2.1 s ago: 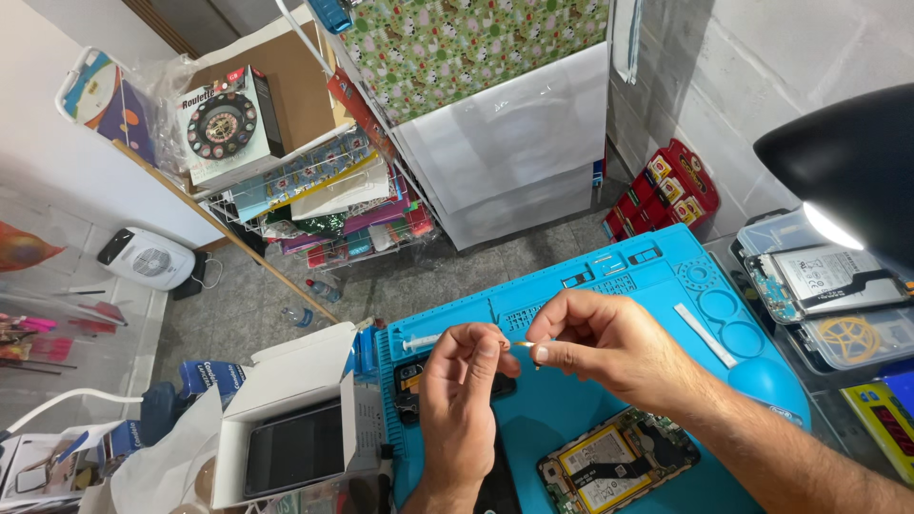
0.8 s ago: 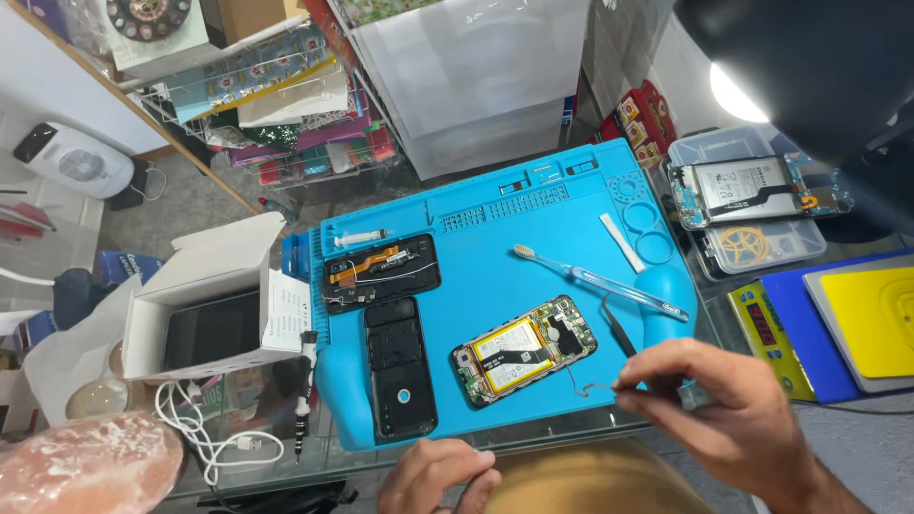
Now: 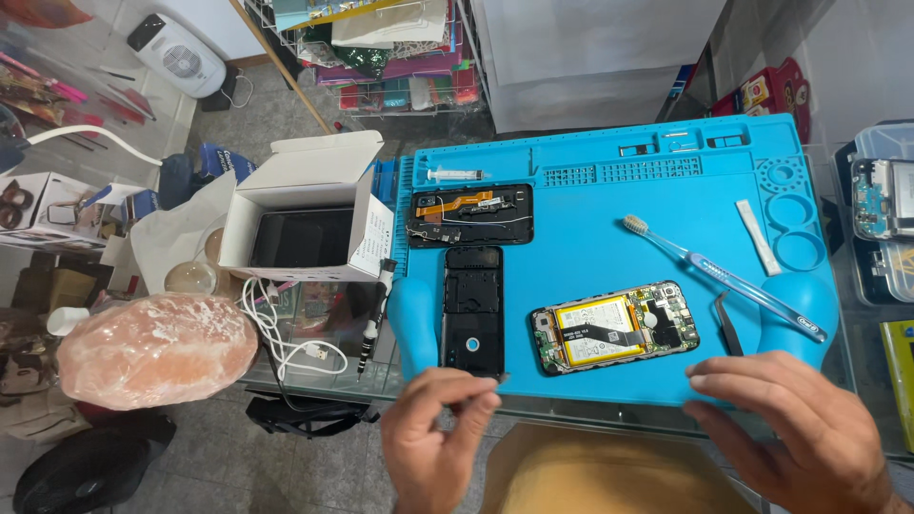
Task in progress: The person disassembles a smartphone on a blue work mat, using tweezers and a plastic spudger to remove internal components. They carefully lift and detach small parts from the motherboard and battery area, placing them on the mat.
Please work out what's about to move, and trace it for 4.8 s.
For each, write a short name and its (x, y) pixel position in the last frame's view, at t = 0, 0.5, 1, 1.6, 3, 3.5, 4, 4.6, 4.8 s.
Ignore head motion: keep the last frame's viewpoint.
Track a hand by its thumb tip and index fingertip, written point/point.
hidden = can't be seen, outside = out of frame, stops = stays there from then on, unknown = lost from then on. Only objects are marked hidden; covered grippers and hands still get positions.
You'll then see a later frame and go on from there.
small orange flex cable: (500, 380) hidden hidden (486, 320) stops
opened smartphone with yellow-edged battery: (613, 328) (613, 328) (613, 328) (613, 328) (601, 302) (614, 303) stops
left hand: (494, 397)/(491, 388) (448, 353)/(454, 345) (494, 349)/(485, 339) (565, 401)/(556, 390) (631, 343)/(556, 261) (657, 360)/(571, 280) (674, 379)/(589, 273) (656, 359)/(598, 277) (663, 367)/(600, 277)
right hand: (689, 416)/(699, 378) (735, 366)/(752, 325) (722, 359)/(740, 325) (768, 358)/(766, 363) (729, 366)/(734, 360) (716, 369)/(722, 365) (713, 368)/(715, 366) (728, 353)/(728, 339) (721, 351)/(729, 333)

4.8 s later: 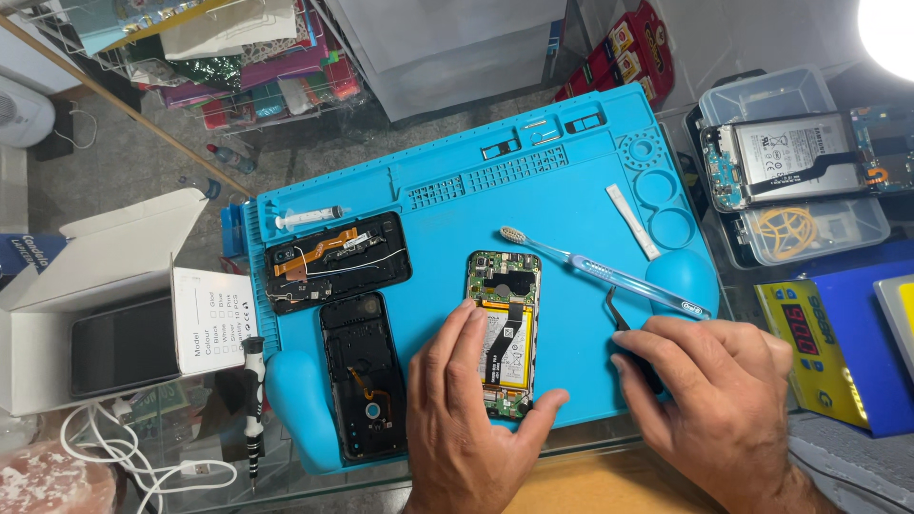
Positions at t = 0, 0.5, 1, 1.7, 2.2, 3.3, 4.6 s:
black curved tweezers: (631, 340) (630, 349) (650, 356) (645, 369) (641, 371) (579, 215) (556, 236)
flat white plastic spudger: (633, 221) (633, 221) (633, 221) (633, 221) (633, 221) hidden (609, 221)
left hand: (567, 388)/(479, 315) (550, 382)/(477, 320) (512, 382)/(479, 331) (465, 400)/(469, 356) (456, 404)/(448, 356) (576, 405)/(523, 328) (578, 406)/(471, 315)
right hand: (619, 354)/(622, 337) (622, 351)/(619, 330) (654, 363)/(639, 345) (636, 371)/(637, 362) (630, 372)/(632, 363) (567, 222)/(576, 212) (646, 242)/(676, 244)

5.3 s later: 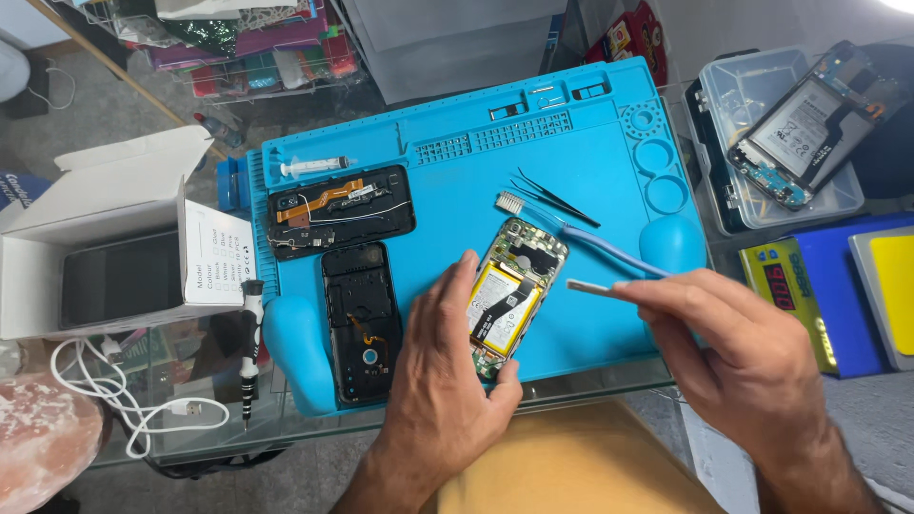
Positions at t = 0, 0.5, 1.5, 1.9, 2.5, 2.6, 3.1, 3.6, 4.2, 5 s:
flat white plastic spudger: (614, 293) (640, 339) (595, 315) (596, 334) (553, 362) (555, 361) (599, 382) (582, 317) (565, 315) (553, 330)
left hand: (509, 364)/(467, 258) (537, 345)/(456, 261) (546, 350)/(481, 269) (543, 356)/(499, 299) (540, 392)/(521, 420) (543, 399)/(540, 442) (575, 435)/(550, 423) (545, 338)/(480, 276) stops
right hand: (647, 310)/(621, 292) (630, 351)/(656, 343) (603, 322)/(606, 309) (593, 350)/(597, 341) (544, 366)/(542, 362) (538, 369)/(542, 365) (576, 398)/(568, 393) (595, 316)/(568, 301) (606, 305)/(560, 296) (570, 319)/(553, 306)

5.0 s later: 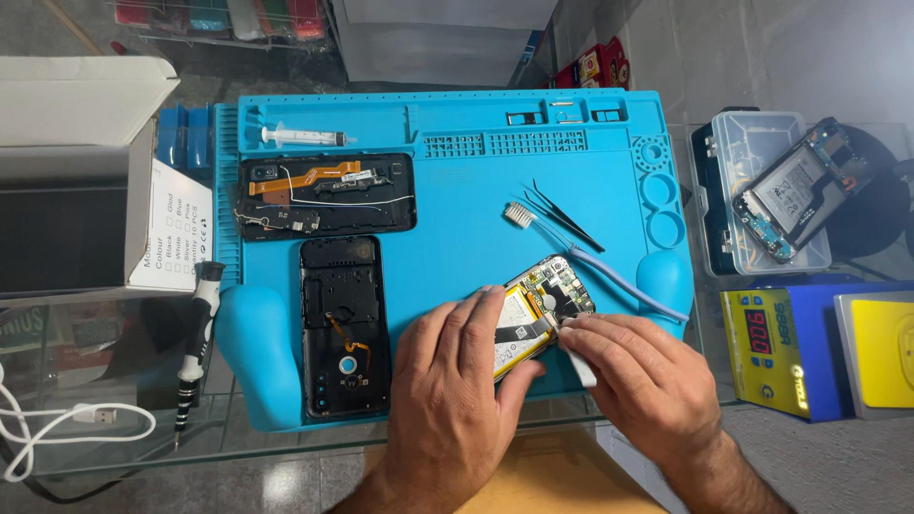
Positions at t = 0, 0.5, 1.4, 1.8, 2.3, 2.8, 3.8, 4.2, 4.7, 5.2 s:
opened smartphone with yellow-edged battery: (514, 323) (523, 322) (531, 315) (532, 316) (538, 318) (531, 318) (519, 322) (508, 316) (476, 307) (471, 308)
flat white plastic spudger: (577, 361) (592, 366) (667, 378) (659, 375) (663, 372) (665, 377) (638, 373) (632, 373) (620, 371) (536, 391)
left hand: (545, 363)/(498, 289) (545, 354)/(509, 288) (558, 355)/(545, 341) (562, 357)/(543, 344) (542, 328)/(533, 338) (529, 326)/(522, 340) (493, 408)/(451, 316) (496, 378)/(451, 307) (545, 386)/(443, 308) (520, 376)/(438, 312)
right hand: (584, 348)/(566, 333) (589, 365)/(581, 343) (641, 367)/(645, 361) (632, 368)/(635, 362) (635, 365)/(638, 357) (644, 370)/(648, 359) (611, 370)/(605, 361) (599, 369)/(598, 359) (593, 368)/(591, 362) (536, 386)/(511, 373)

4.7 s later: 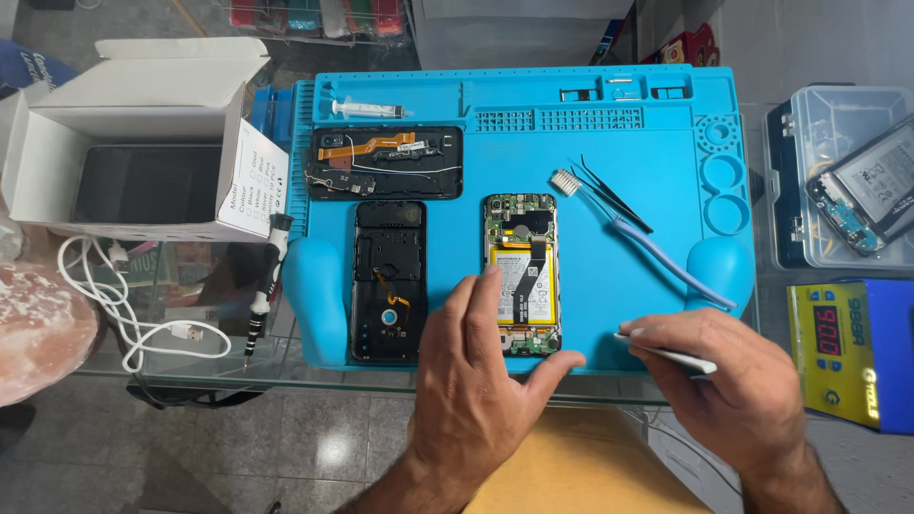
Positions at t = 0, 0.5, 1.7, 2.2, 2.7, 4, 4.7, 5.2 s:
flat white plastic spudger: (667, 353) (574, 360) (575, 366) (618, 344) (641, 370) (650, 345) (652, 336) (637, 343)
left hand: (586, 362)/(489, 272) (560, 346)/(484, 275) (556, 342)/(484, 273) (548, 341)/(491, 276) (550, 328)/(500, 267) (524, 343)/(519, 318) unknown
right hand: (638, 347)/(636, 340) (574, 354)/(551, 342) (556, 355)/(557, 338) (588, 334)/(586, 329) (617, 364)/(615, 360) (658, 349)/(654, 331) (676, 336)/(660, 323) (665, 344)/(659, 336)

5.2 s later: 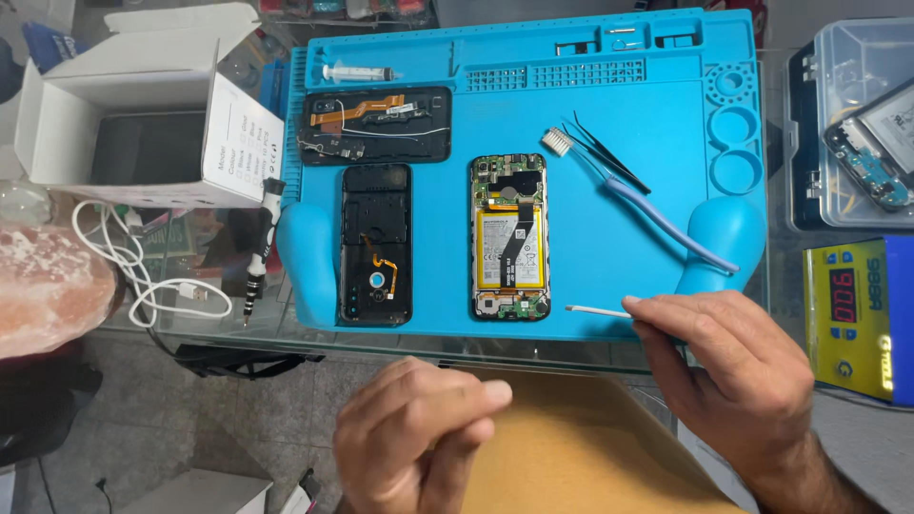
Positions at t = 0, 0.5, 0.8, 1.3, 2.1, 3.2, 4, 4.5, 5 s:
black curved tweezers: (608, 157) (608, 157) (608, 157) (608, 157) (608, 157) (600, 158) (639, 221) (628, 297) (577, 313)
flat white plastic spudger: (614, 313) (643, 147) (632, 132) (640, 125) stops
left hand: (489, 425)/(502, 395) (499, 383)/(516, 370) (474, 422)/(503, 401) (505, 387)/(510, 370) (523, 370)/(522, 353) (520, 378)/(517, 359) (517, 374)/(516, 356) (515, 366)/(514, 349) (546, 300)/(457, 188)
right hand: (644, 314)/(635, 305) (663, 159)/(672, 166) (650, 151)/(664, 149) (602, 224)/(607, 215) (584, 276)/(590, 263) (604, 160)/(624, 157) (652, 240)/(652, 219) (617, 308)/(614, 282) (568, 320)/(555, 305)

